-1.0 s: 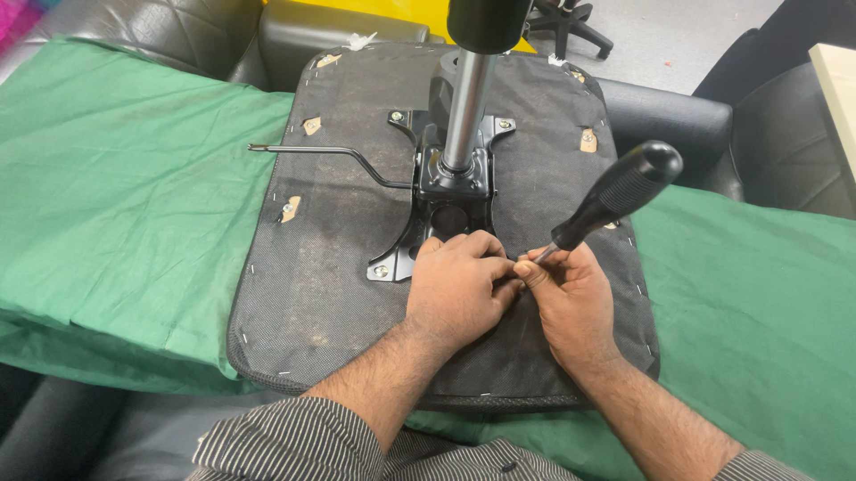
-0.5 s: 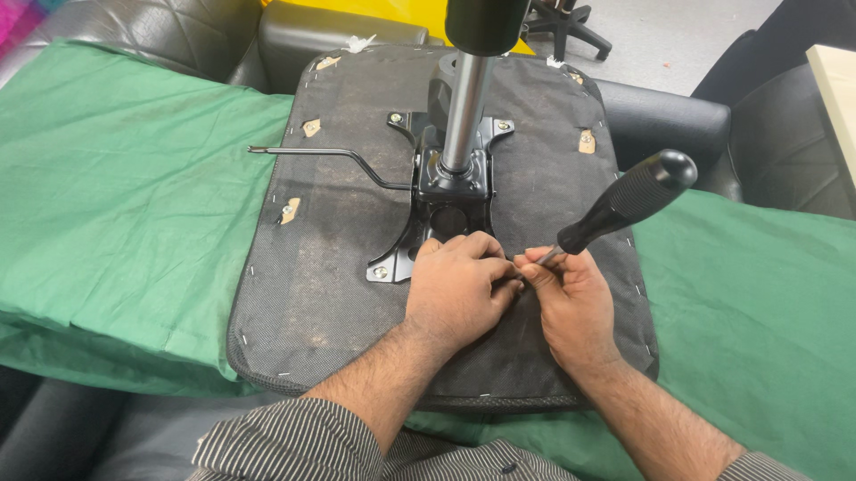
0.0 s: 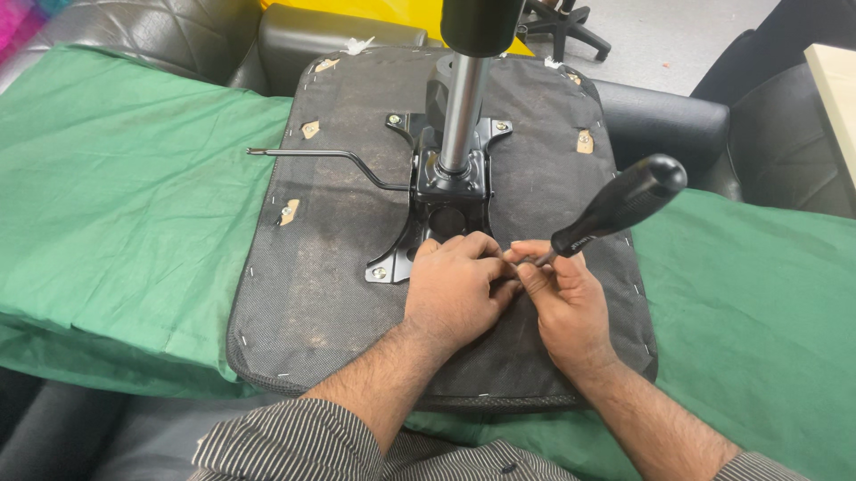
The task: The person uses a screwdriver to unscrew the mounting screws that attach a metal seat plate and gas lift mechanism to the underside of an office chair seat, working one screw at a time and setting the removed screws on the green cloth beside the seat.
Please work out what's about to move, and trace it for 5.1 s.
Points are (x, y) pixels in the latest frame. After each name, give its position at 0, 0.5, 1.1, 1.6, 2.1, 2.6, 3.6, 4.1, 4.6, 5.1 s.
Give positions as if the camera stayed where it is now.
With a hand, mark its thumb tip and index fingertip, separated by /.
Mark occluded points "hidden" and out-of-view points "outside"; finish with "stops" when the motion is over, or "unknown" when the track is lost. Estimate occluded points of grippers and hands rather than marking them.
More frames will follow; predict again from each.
black-handled screwdriver: (602, 216) (590, 220) (565, 210) (580, 211) (592, 209) (596, 211) (595, 205) (615, 209) (538, 197) (510, 218)
left hand: (514, 288)/(506, 275) (514, 287)/(504, 277) (513, 288)/(505, 275) (515, 287)/(504, 277) (516, 290)/(504, 279) (516, 290)/(504, 278) (514, 287)/(502, 276) (515, 287)/(506, 277) (514, 286)/(509, 278) (499, 255)/(489, 265)
right hand: (522, 270)/(517, 253) (517, 272)/(521, 262) (523, 271)/(510, 263) (519, 271)/(523, 260) (526, 266)/(528, 259) (533, 266)/(526, 259) (524, 268)/(526, 257) (530, 261)/(535, 252) (552, 239)/(554, 243) (543, 240)/(547, 251)

